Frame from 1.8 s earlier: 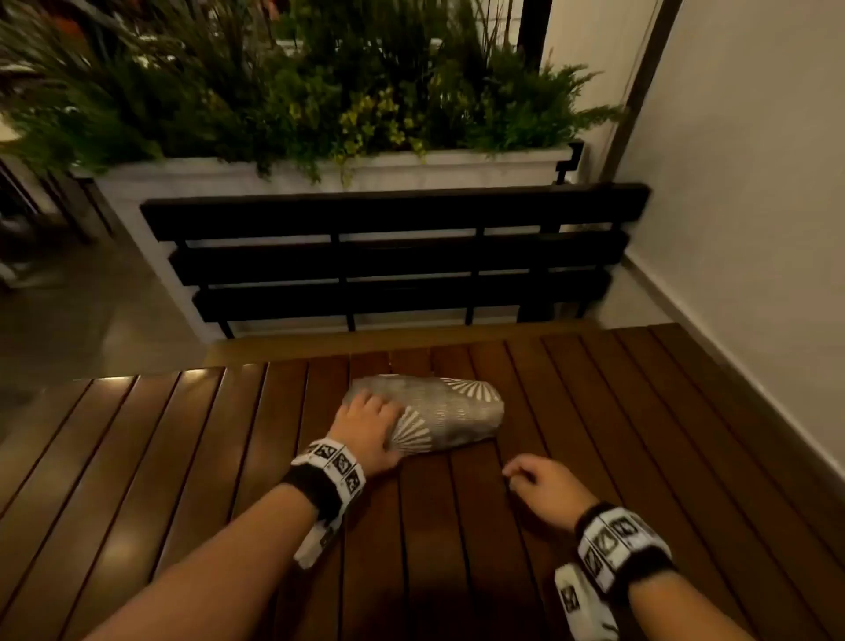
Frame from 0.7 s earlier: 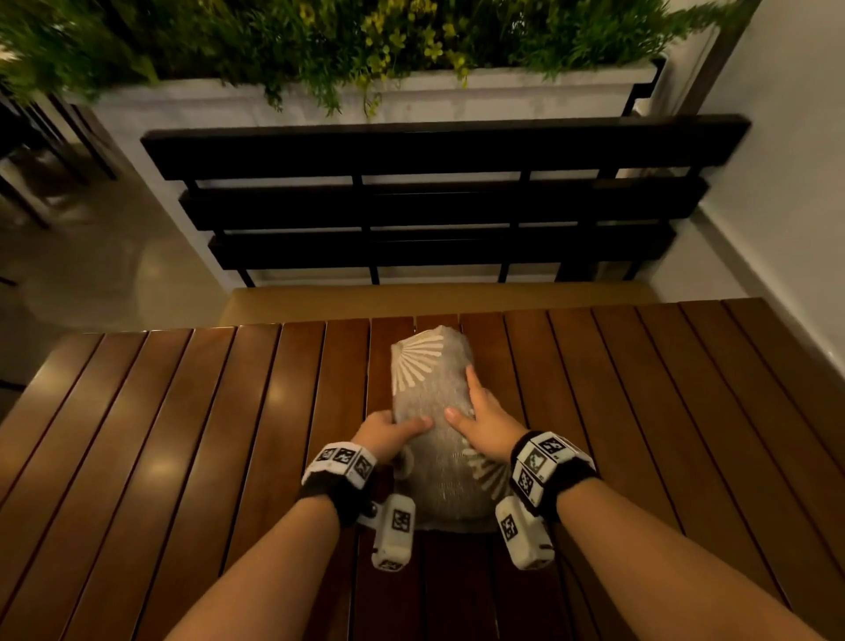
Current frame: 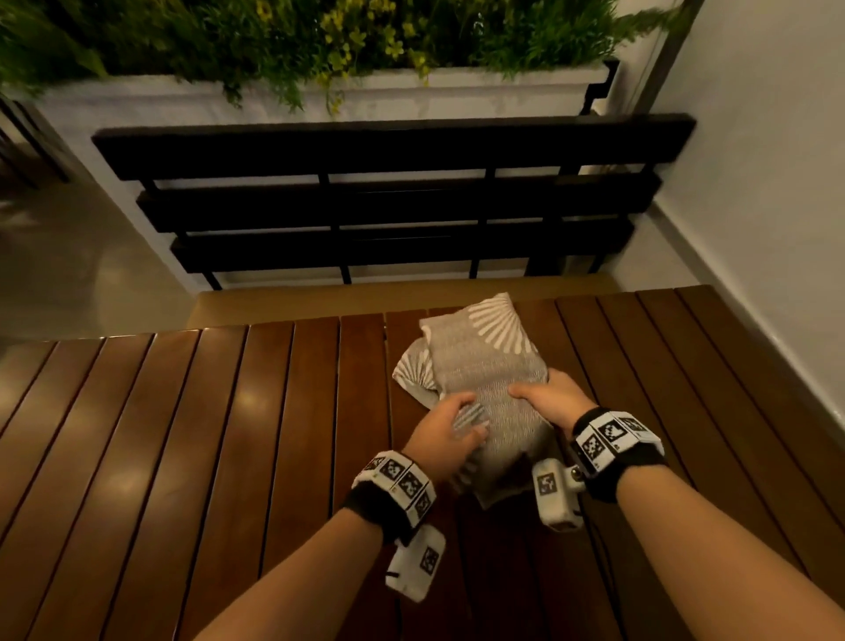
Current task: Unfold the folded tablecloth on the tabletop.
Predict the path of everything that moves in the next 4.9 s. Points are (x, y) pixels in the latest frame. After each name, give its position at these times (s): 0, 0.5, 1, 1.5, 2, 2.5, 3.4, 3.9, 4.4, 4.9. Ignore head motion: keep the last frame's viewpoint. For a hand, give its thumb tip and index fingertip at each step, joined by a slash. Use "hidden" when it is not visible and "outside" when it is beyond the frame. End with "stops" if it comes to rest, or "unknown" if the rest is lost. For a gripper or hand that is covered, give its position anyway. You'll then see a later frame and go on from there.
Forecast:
grey sunburst-patterned tablecloth: (482, 390) (472, 398) (454, 389) (451, 402) (473, 415) (478, 414) (466, 410) (466, 434) (448, 447) (456, 486)
left hand: (486, 426)/(479, 393) (479, 441)/(447, 383) (406, 441)/(396, 402) (385, 438)/(366, 386) (380, 452)/(378, 440) (388, 441)/(380, 432) (384, 324)/(373, 341) (406, 452)/(414, 395) (358, 454)/(376, 397) (327, 421)/(340, 424)
right hand: (508, 393)/(514, 380) (500, 410)/(517, 398) (427, 507)/(414, 417) (518, 376)/(524, 362) (565, 447)/(579, 447) (563, 441)/(577, 391) (528, 318)/(536, 322) (527, 432)/(522, 438) (510, 446)/(500, 388) (550, 388)/(542, 391)

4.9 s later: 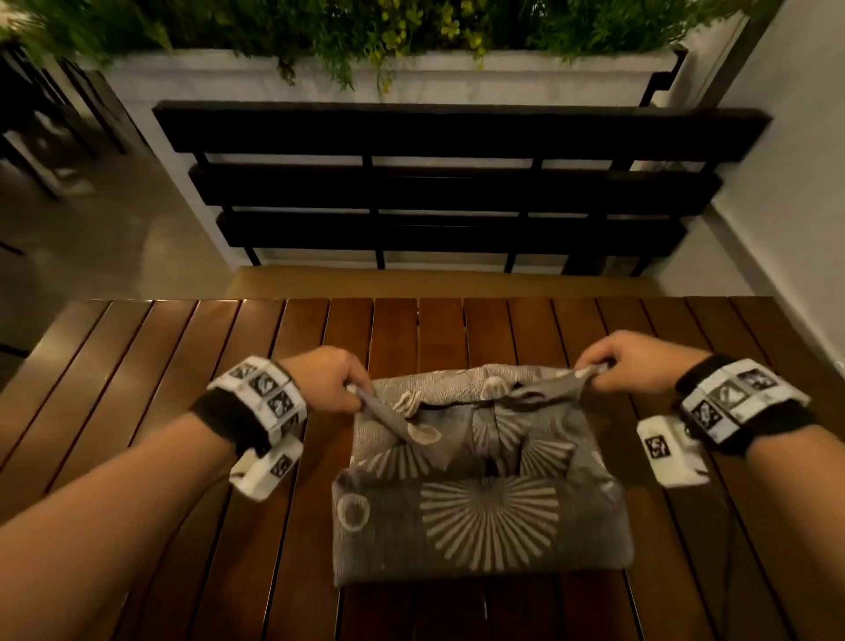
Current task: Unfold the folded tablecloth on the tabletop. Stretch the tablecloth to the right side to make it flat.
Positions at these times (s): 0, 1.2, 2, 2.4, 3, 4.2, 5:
grey sunburst-patterned tablecloth: (482, 476) (468, 425) (463, 382) (475, 398) (476, 477) (480, 469) (477, 470)
left hand: (359, 398)/(370, 403) (403, 481)/(392, 468) (395, 444)/(397, 435) (397, 474)/(396, 467) outside/(453, 574) (497, 355)/(483, 339) (527, 339)/(507, 345)
right hand: (588, 387)/(580, 389) (531, 473)/(525, 457) (532, 443)/(532, 424) (579, 477)/(557, 468) outside/(553, 598) (549, 615)/(548, 561) (544, 598)/(563, 594)

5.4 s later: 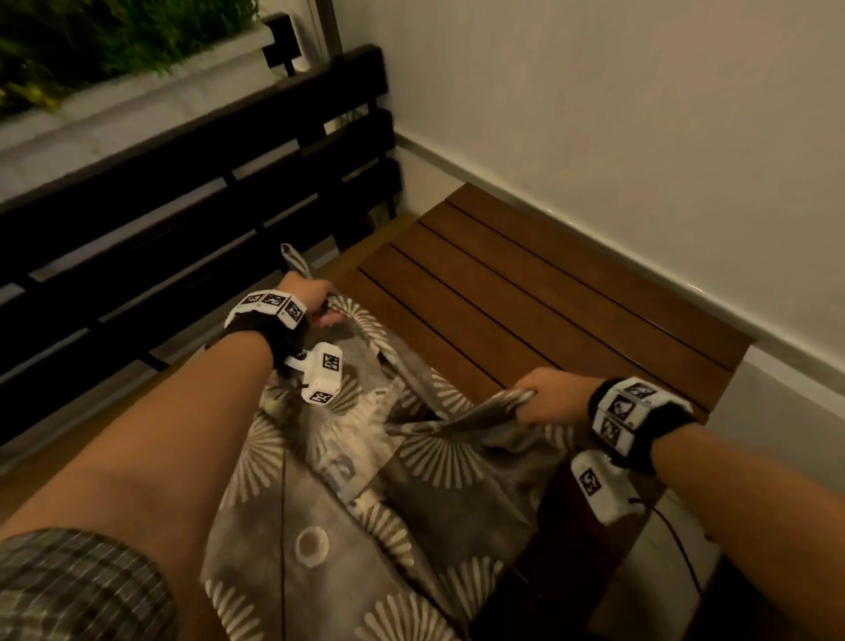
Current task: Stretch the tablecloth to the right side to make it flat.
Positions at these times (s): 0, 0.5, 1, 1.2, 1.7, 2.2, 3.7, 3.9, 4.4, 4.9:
grey sunburst-patterned tablecloth: (376, 463) (450, 385) (433, 403) (422, 403) (420, 413) (429, 401) (425, 420) (414, 426) (394, 441) (382, 452)
left hand: (334, 295)/(323, 296) (432, 257)/(421, 260) (447, 313)/(425, 295) (417, 334)/(391, 311) (439, 319)/(397, 297) (427, 313)/(419, 297) (360, 402)/(331, 382) (303, 415)/(303, 385) (273, 417)/(294, 356) (192, 436)/(202, 418)
right hand: (515, 421)/(525, 424) (580, 373)/(602, 373) (478, 357)/(455, 327) (473, 331)/(459, 316) (438, 308)/(408, 301) (450, 263)/(445, 251) (466, 337)/(444, 314) (462, 346)/(435, 321) (396, 591)/(411, 506) outside

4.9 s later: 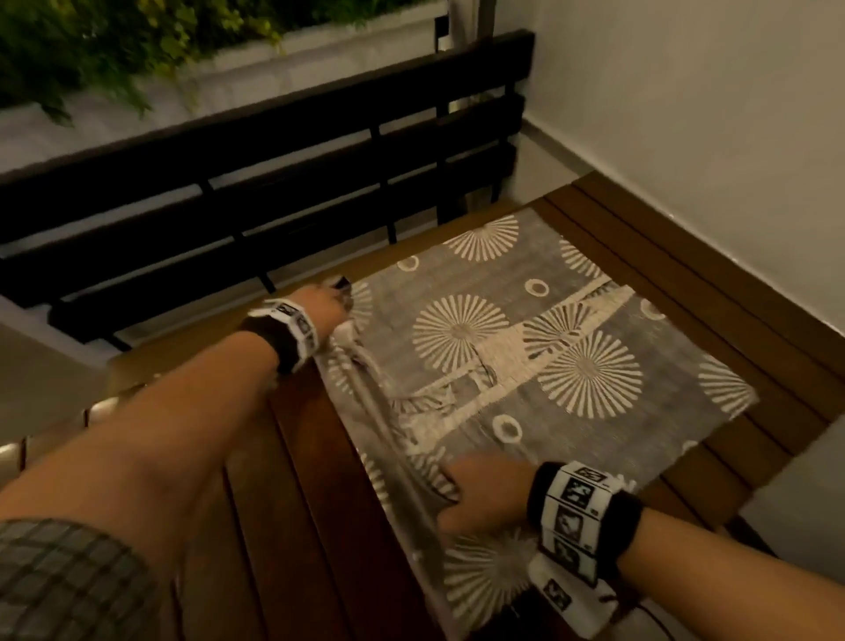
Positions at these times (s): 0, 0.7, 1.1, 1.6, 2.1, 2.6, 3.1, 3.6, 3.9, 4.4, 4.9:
grey sunburst-patterned tablecloth: (515, 370) (441, 425) (451, 415) (437, 421) (438, 417) (449, 420) (462, 403) (453, 416) (466, 394) (478, 402) (474, 398)
left hand: (342, 327)/(347, 316) (281, 496)/(273, 433) (257, 413)/(252, 393) (240, 444)/(236, 437) (235, 484)/(225, 501) (221, 485)/(217, 481) (306, 478)/(289, 436) (328, 449)/(314, 423) (476, 388)/(442, 358) (359, 412)/(320, 410) (287, 432)/(261, 457)
right hand: (429, 525)/(451, 509) (270, 597)/(260, 605) (348, 416)/(339, 395) (307, 419)/(326, 426) (332, 441)/(320, 435) (355, 415)/(347, 413) (347, 448)/(337, 416) (478, 354)/(465, 345) (539, 317)/(518, 305) (538, 299)/(534, 289) (567, 282)/(574, 271)

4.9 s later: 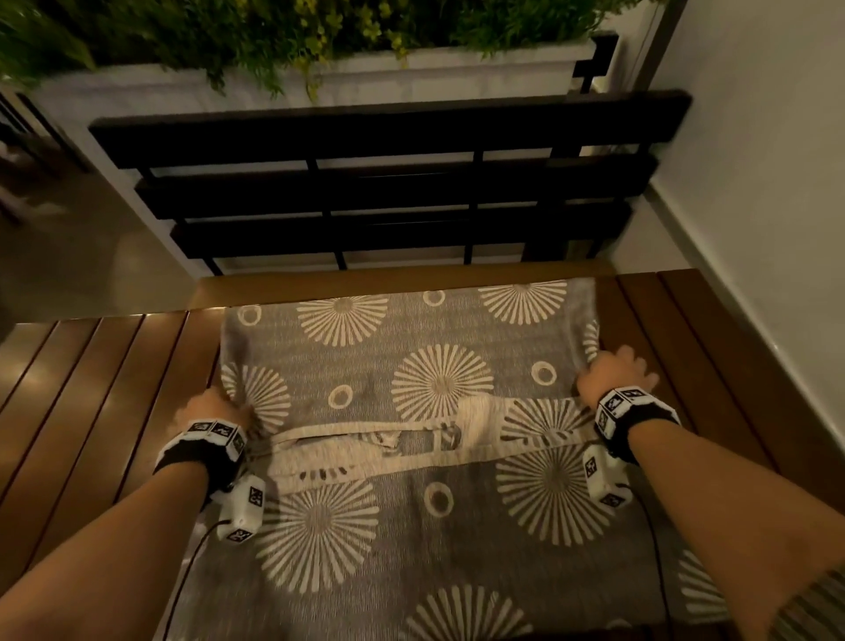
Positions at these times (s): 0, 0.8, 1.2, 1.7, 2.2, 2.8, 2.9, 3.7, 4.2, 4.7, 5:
grey sunburst-patterned tablecloth: (429, 449) (427, 439) (425, 404) (424, 414) (419, 443) (428, 483) (429, 482) (426, 495) (429, 498) (430, 558) (425, 565)
left hand: (256, 402)/(231, 411) (283, 401)/(282, 397) (301, 218)/(318, 224) (338, 317)/(328, 318) (343, 505)/(355, 410) (342, 568)/(360, 459) (343, 577)/(361, 464) (330, 552)/(314, 545) (338, 590)/(330, 597) outside outside
right hand: (585, 377)/(602, 368) (563, 353)/(563, 349) (569, 225)/(547, 220) (512, 317)/(511, 298) (485, 446)/(487, 374) (503, 504)/(505, 418) (505, 507)/(505, 420) (509, 539)/(513, 503) (512, 552)/(533, 565) outside outside

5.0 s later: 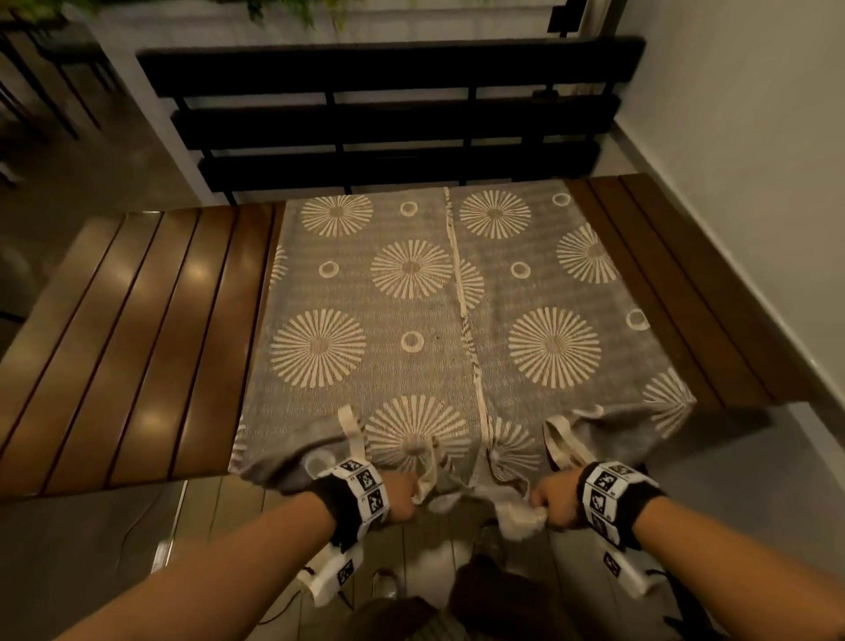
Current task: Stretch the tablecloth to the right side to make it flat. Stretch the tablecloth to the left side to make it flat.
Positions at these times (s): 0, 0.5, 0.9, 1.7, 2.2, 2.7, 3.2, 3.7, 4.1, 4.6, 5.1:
grey sunburst-patterned tablecloth: (452, 337) (456, 324) (456, 324) (466, 304) (455, 302) (425, 302) hidden hidden hidden (237, 318) (265, 320)
left hand: (418, 513)/(411, 507) (419, 425)/(416, 424) (443, 363)/(441, 362) (446, 239)/(467, 227) (430, 229)/(435, 224) (352, 174)/(345, 176) unknown
right hand: (551, 523)/(546, 523) (493, 453)/(500, 471) (496, 413)/(505, 420) (458, 367)/(488, 387) (457, 370)/(492, 372) (391, 391)/(412, 393) unknown

